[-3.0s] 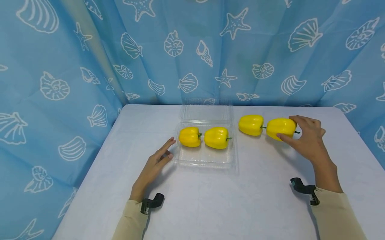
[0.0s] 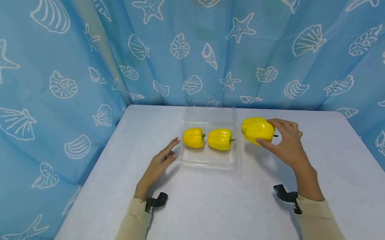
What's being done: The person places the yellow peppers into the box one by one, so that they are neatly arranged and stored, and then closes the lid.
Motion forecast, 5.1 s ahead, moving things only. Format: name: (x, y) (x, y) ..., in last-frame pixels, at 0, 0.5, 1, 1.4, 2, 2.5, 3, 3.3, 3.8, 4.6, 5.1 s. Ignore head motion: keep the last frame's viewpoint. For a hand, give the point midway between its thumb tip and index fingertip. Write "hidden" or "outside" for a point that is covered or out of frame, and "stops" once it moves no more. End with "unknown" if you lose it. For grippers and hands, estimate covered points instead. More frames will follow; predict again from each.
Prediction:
yellow bell pepper: (260, 133) (254, 133) (249, 134) (241, 134) (233, 135) (228, 136) (223, 137) (218, 138) (211, 140) (199, 144) (194, 147)
right hand: (263, 130) (258, 131) (252, 131) (244, 132) (237, 133) (232, 134) (227, 135) (221, 136) (214, 139) (202, 143) (197, 145)

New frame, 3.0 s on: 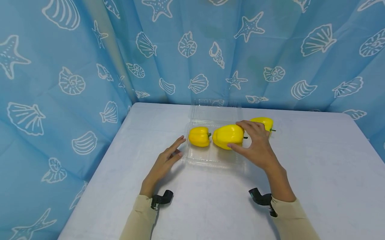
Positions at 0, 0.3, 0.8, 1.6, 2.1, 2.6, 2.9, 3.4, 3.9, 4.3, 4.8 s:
yellow bell pepper: (230, 136) (225, 137) (218, 139) (205, 143) (200, 146) (199, 147) (200, 149) stops
right hand: (234, 134) (228, 135) (221, 138) (209, 142) (204, 144) (203, 145) (204, 147) (204, 147) (205, 146) (207, 145) (222, 136)

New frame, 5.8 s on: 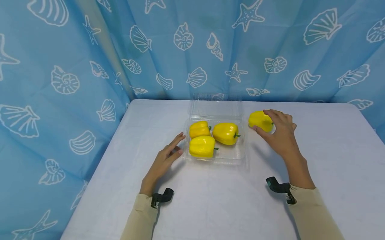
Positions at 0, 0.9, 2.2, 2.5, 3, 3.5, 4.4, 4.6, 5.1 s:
yellow bell pepper: (261, 121) (261, 121) (263, 119) (264, 119) (263, 121) (260, 122) (257, 126) (256, 126) (252, 130)
right hand: (258, 120) (266, 118) (269, 118) (270, 118) (269, 120) (267, 121) (264, 124) (263, 125) (259, 128)

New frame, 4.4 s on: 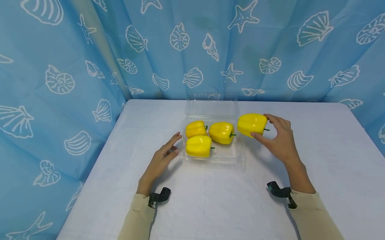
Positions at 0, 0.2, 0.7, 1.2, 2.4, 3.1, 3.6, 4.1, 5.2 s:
yellow bell pepper: (252, 125) (251, 126) (247, 129) (243, 132) (233, 138) (227, 142) (225, 144) stops
right hand: (259, 124) (258, 125) (254, 128) (249, 130) (240, 136) (234, 140) (232, 141) stops

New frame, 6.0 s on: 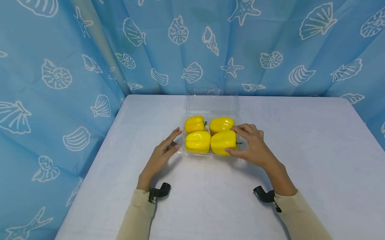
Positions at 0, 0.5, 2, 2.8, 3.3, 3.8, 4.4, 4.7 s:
right hand: (230, 140) (230, 141) (233, 138) (248, 121) (249, 116) (247, 111) (241, 107) (239, 107)

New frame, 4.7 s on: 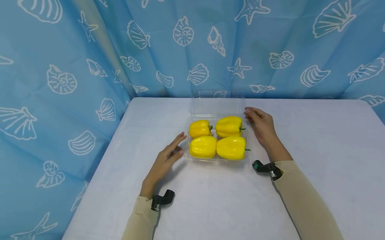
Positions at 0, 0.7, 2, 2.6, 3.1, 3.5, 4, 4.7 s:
clear plastic box's hinged lid: (218, 102) (218, 97) (219, 91) (220, 91) (221, 92) (222, 94) (224, 98) (224, 105)
right hand: (247, 109) (247, 109) (250, 108) (250, 110) (251, 112) (251, 114) (251, 116) (252, 118)

